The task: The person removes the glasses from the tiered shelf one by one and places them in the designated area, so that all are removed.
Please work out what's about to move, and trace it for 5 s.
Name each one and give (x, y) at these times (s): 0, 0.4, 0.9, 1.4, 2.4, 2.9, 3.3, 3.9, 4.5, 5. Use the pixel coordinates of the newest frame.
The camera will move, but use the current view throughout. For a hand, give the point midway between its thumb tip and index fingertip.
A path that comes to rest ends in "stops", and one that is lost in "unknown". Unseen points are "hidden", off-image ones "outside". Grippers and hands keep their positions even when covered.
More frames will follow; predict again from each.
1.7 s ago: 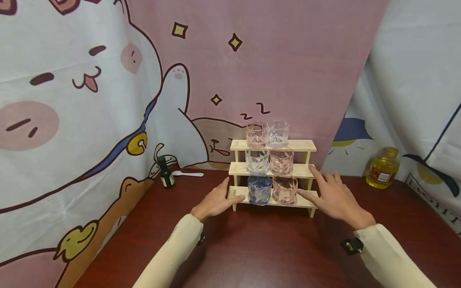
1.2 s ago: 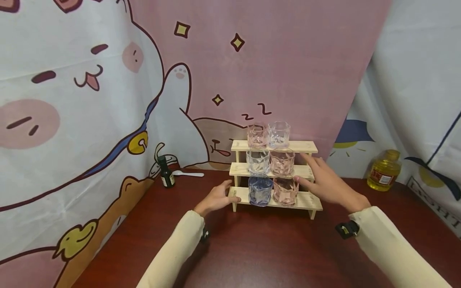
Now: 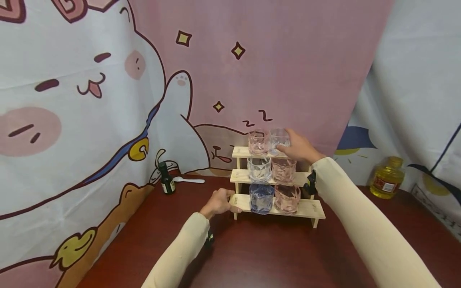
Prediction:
clear faceted glass: (279, 142) (279, 142) (279, 141) (280, 140) (278, 142) (281, 140) (287, 137) (301, 137) (318, 145) (328, 149)
right hand: (286, 137) (283, 135) (281, 134) (279, 133) (279, 133) (282, 130) (288, 127) (300, 128) (318, 134) (329, 138)

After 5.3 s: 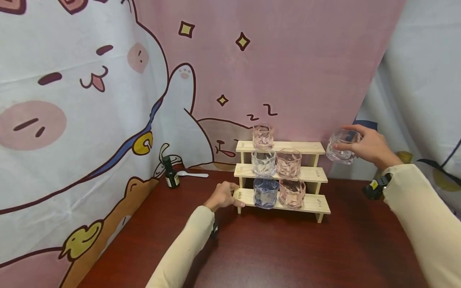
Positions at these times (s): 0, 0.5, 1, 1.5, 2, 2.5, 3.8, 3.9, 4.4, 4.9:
clear faceted glass: (344, 146) (350, 154) (348, 167) (344, 177) (343, 184) (341, 187) (335, 189) (335, 189) stops
right hand: (344, 136) (352, 144) (350, 159) (347, 170) (346, 177) (343, 179) (336, 183) (337, 184) (342, 177) (334, 156)

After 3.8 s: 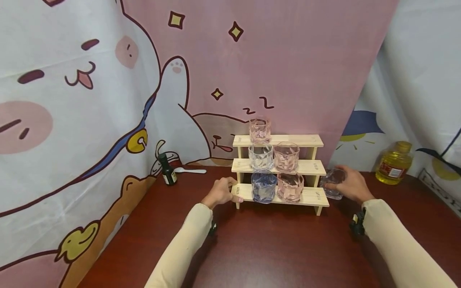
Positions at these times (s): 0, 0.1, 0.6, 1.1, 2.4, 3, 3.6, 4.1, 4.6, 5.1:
pink faceted glass: (260, 130) (260, 130) (260, 130) (260, 130) (260, 130) (259, 131) (259, 132) (259, 132) (260, 132) (268, 123)
right hand: (335, 176) (336, 177) (341, 170) (333, 149) (272, 123) (265, 126) (265, 128) (264, 124) (266, 124) (276, 114)

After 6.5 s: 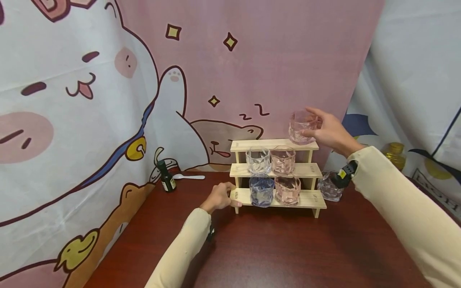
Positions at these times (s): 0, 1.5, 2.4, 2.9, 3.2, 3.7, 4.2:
pink faceted glass: (303, 128) (359, 160) (363, 177) (359, 183) (359, 185) (359, 188) (358, 189)
right hand: (308, 118) (367, 153) (372, 170) (370, 177) (369, 179) (369, 182) (367, 183)

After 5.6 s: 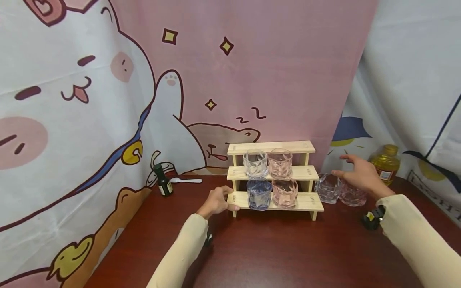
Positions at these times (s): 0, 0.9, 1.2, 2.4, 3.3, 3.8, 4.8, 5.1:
pink faceted glass: (279, 164) (279, 164) (279, 163) (280, 165) (282, 164) (289, 156) (331, 159) (344, 161)
right hand: (343, 166) (291, 158) (286, 157) (283, 156) (286, 154) (294, 148) (334, 148) (347, 151)

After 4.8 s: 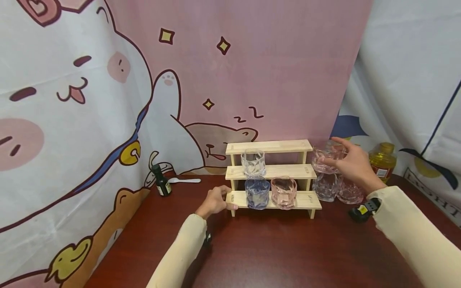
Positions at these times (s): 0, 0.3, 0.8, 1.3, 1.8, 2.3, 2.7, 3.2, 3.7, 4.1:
pink faceted glass: (328, 158) (341, 159) (359, 163) (372, 168) (381, 172) (388, 178) (387, 185) (381, 191) stops
right hand: (331, 147) (344, 149) (363, 155) (380, 159) (393, 163) (403, 169) (399, 178) (391, 183) stops

